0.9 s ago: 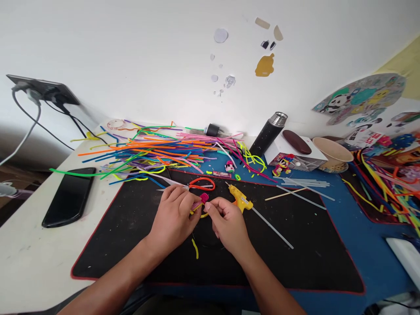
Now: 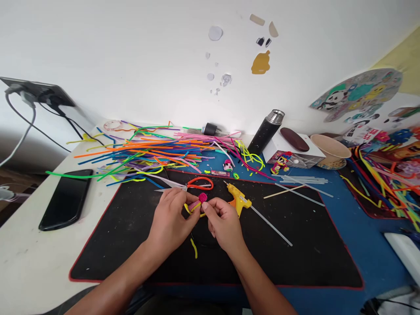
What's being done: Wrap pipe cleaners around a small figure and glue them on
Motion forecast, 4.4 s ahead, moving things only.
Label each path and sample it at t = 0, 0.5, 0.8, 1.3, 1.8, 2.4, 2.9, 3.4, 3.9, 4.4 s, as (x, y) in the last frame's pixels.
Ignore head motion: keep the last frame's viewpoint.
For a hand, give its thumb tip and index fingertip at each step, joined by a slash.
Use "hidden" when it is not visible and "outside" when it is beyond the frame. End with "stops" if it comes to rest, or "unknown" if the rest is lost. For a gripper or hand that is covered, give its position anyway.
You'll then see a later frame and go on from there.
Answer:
small magenta-headed pipe cleaner figure: (200, 201) (201, 203) (204, 207) (203, 207) (202, 210) (201, 211) (200, 211) (198, 206) (199, 207) (202, 207)
left hand: (195, 204)/(195, 207) (200, 206)/(197, 206) (206, 209)/(201, 211) (203, 207)/(203, 211) (203, 209)/(206, 212) (202, 209)/(204, 213) (203, 210)/(201, 215) (201, 204)/(199, 212) (203, 207)/(199, 212) (202, 208)/(203, 211)
right hand: (203, 201)/(204, 213) (204, 201)/(205, 211) (205, 204)/(202, 203) (205, 204)/(199, 203) (204, 206)/(199, 207) (202, 207)/(196, 208) (201, 209)/(194, 208) (200, 209)/(198, 204) stops

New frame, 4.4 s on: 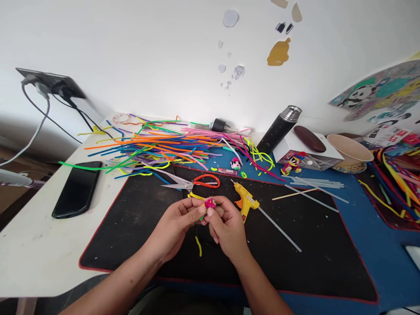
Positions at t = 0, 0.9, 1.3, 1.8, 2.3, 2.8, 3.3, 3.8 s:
left hand: (209, 207)/(210, 211) (211, 215)/(207, 224) (207, 212)/(205, 222) (208, 212)/(205, 223) (209, 213)/(204, 222) (208, 215)/(204, 223) (194, 206)/(206, 220) (202, 217)/(205, 220)

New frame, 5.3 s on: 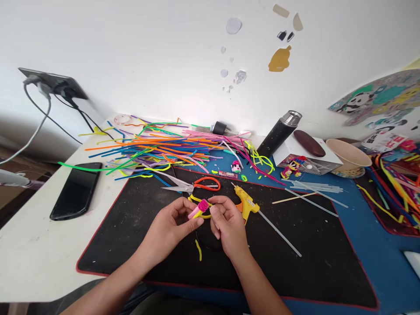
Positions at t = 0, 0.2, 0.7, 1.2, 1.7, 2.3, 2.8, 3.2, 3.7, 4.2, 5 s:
small magenta-headed pipe cleaner figure: (200, 209) (200, 208) (200, 209) (200, 210) (200, 211) (198, 209) (199, 211) (200, 207) (206, 217) (203, 220) (191, 201)
left hand: (204, 219)/(197, 216) (204, 217)/(196, 215) (201, 217)/(196, 216) (198, 217)/(195, 217) (199, 217)/(196, 220) (195, 215)/(193, 215) (195, 214)/(194, 217) (196, 212)/(195, 212) (206, 226)/(207, 217) (209, 229)/(207, 236) (198, 208)/(195, 209)
right hand: (212, 205)/(209, 204) (212, 204)/(212, 207) (211, 208)/(208, 209) (211, 210)/(207, 211) (210, 211)/(208, 214) (209, 207)/(206, 208) (209, 209)/(207, 213) (213, 203)/(206, 204) (213, 205)/(210, 210) (210, 210)/(207, 213) (214, 204)/(213, 211)

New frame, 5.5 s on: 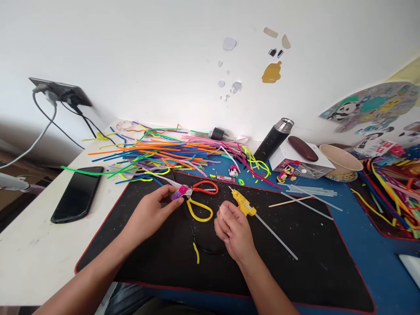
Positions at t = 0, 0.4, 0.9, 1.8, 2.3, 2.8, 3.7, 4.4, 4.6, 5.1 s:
small magenta-headed pipe cleaner figure: (180, 192) (183, 200) hidden hidden hidden hidden hidden hidden (184, 201) hidden
left hand: (186, 199)/(184, 196) (185, 203)/(179, 196) (199, 207)/(198, 215) (195, 191)/(197, 188) (205, 213)/(203, 223) (193, 188)/(190, 200) (196, 201)/(202, 200) (192, 196)/(193, 201) (185, 186)/(183, 193) (191, 192)/(196, 177)
right hand: (221, 204)/(225, 221) (220, 202)/(211, 215) (211, 207)/(195, 208) (213, 207)/(197, 203) (206, 212)/(197, 204) (215, 210)/(198, 204) (214, 209)/(196, 203) (212, 213)/(194, 203) (215, 211)/(198, 205) (212, 205)/(200, 203)

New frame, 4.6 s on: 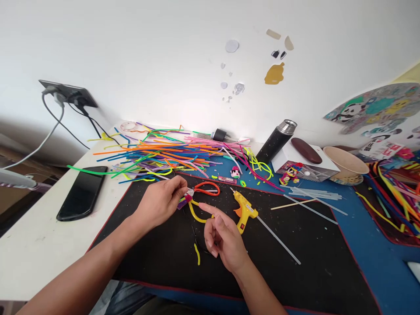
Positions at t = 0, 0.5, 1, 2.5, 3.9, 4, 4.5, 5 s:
small magenta-headed pipe cleaner figure: (185, 201) hidden hidden hidden (191, 203) (195, 207) (204, 220) (204, 221)
left hand: (186, 187)/(184, 193) (192, 193)/(197, 178) (200, 210)/(209, 183) (199, 213)/(205, 186) (190, 206)/(190, 214) (194, 209)/(193, 222) (204, 221)/(206, 236) (209, 228)/(206, 242)
right hand: (215, 212)/(198, 206) (213, 206)/(201, 204) (203, 205)/(199, 215) (236, 198)/(203, 200) (210, 210)/(198, 213) (209, 209)/(200, 208) (212, 207)/(204, 211) (212, 210)/(203, 211)

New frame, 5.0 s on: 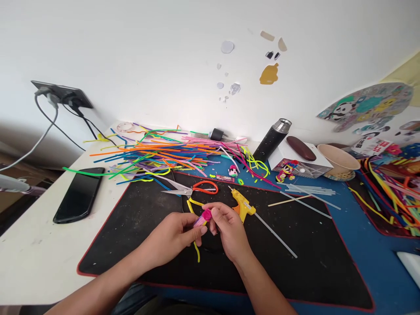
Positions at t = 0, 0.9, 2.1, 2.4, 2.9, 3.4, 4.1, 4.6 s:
small magenta-headed pipe cleaner figure: (203, 219) (200, 217) (197, 213) (196, 215) (196, 218) stops
left hand: (208, 226)/(205, 239) (204, 225)/(195, 241) (202, 219)/(199, 237) (204, 221)/(198, 236) (204, 224)/(196, 240) (201, 225)/(185, 246) (200, 224)/(186, 243) (198, 223)/(185, 241)
right hand: (211, 207)/(202, 209) (203, 213)/(196, 212) (210, 210)/(203, 210) (208, 211)/(205, 213) (206, 214)/(203, 216) (206, 217)/(202, 221) (206, 218)/(203, 222) (204, 215)/(202, 218)

